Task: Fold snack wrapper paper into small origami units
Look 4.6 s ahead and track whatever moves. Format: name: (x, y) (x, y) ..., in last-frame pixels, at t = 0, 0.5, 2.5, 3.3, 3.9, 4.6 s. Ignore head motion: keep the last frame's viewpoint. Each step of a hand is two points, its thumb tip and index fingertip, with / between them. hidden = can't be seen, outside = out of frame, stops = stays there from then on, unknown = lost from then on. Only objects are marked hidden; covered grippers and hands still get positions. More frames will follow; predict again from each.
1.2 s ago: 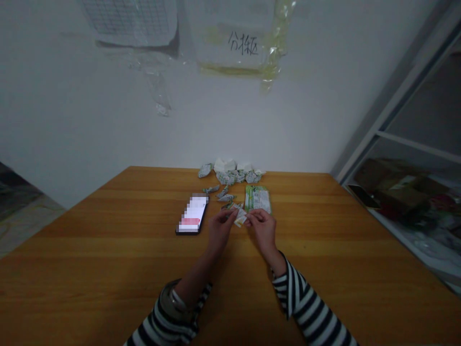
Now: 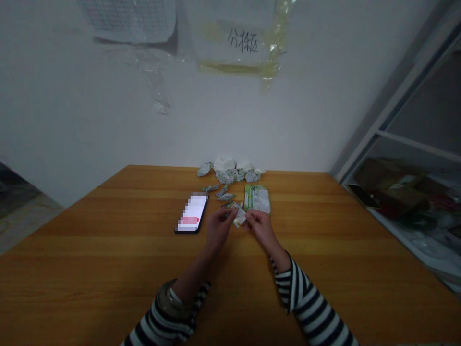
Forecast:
right hand: (245, 213)/(244, 223) (242, 214)/(239, 224) (236, 232)/(233, 214) (242, 217)/(241, 217) stops

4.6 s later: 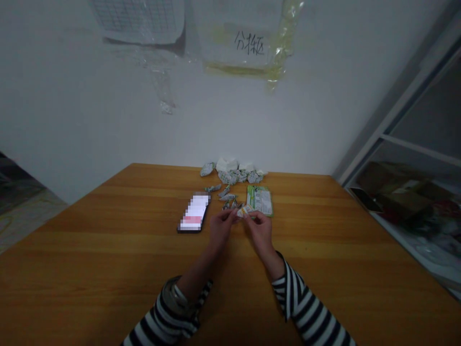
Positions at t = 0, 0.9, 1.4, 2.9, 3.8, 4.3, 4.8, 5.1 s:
small folded white and green wrapper paper: (243, 212) (247, 213) (245, 213) (244, 220) (242, 225) (242, 223) (238, 216) (244, 216)
left hand: (239, 211)/(239, 212) (239, 211)/(240, 207) (242, 212)/(240, 220) (244, 218)/(243, 221) (243, 219)/(242, 228) (243, 218)/(240, 226) (239, 214)/(235, 207) (241, 216)/(241, 211)
right hand: (245, 215)/(245, 217) (245, 216)/(251, 206) (244, 218)/(247, 205) (248, 217)/(250, 219) (248, 223)/(243, 222) (245, 216)/(248, 225) (243, 218)/(242, 210) (250, 212)/(248, 222)

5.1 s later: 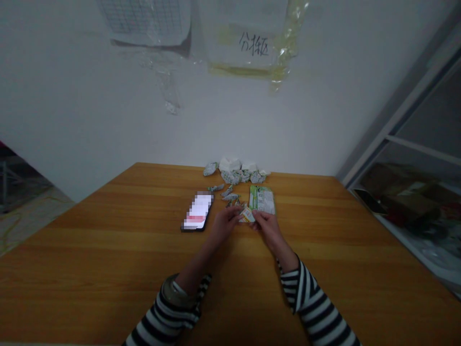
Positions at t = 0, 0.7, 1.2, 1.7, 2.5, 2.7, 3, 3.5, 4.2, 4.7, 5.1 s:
right hand: (253, 212)/(250, 222) (247, 215)/(248, 219) (248, 214)/(251, 211) (250, 219)/(245, 209) (243, 219)/(239, 212) (245, 218)/(240, 218) (251, 215)/(246, 211) (250, 221)/(247, 207) (250, 223)/(247, 209) (249, 221)/(247, 212) (250, 219)/(249, 213)

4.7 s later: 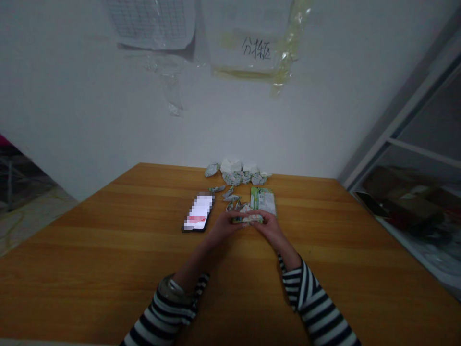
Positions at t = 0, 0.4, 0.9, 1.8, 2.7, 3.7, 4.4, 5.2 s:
small folded white and green wrapper paper: (248, 216) (246, 215) (247, 214) (246, 216) (246, 215) (249, 222) (252, 228) (244, 222)
left hand: (248, 226)/(249, 216) (244, 223)/(245, 215) (247, 221)/(248, 217) (240, 210)/(241, 204) (244, 219)/(244, 212) (247, 223)/(250, 226) (256, 228)/(260, 222) (243, 221)/(248, 211)
right hand: (250, 222)/(248, 214) (251, 221)/(250, 215) (252, 220)/(251, 215) (254, 214)/(255, 209) (252, 221)/(250, 214) (248, 219)/(250, 219) (253, 215)/(253, 217) (251, 222)/(244, 217)

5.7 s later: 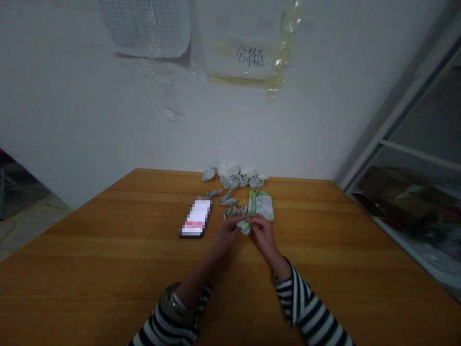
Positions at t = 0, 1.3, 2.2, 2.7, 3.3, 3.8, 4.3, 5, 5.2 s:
left hand: (243, 226)/(248, 218) (249, 228)/(249, 225) (242, 223)/(244, 210) (240, 225)/(243, 213) (241, 226)/(244, 221) (245, 225)/(247, 223) (241, 221)/(238, 216) (241, 217)/(243, 226) (244, 218)/(240, 234)
right hand: (252, 226)/(246, 225) (259, 222)/(251, 221) (249, 220)/(248, 222) (244, 222)/(244, 228) (244, 223)/(245, 227) (248, 221)/(249, 225) (246, 222)/(245, 216) (248, 220)/(247, 221) (249, 219)/(248, 219)

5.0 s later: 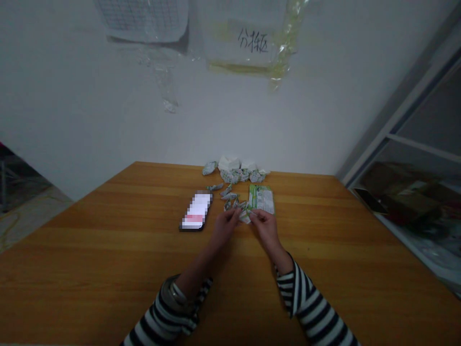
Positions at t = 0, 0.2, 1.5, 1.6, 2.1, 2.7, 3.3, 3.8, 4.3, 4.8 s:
left hand: (242, 211)/(243, 220) (244, 212)/(240, 228) (243, 225)/(248, 213) (243, 224)/(247, 213) (243, 222)/(244, 215) (243, 216)/(242, 216) (240, 213)/(238, 212) stops

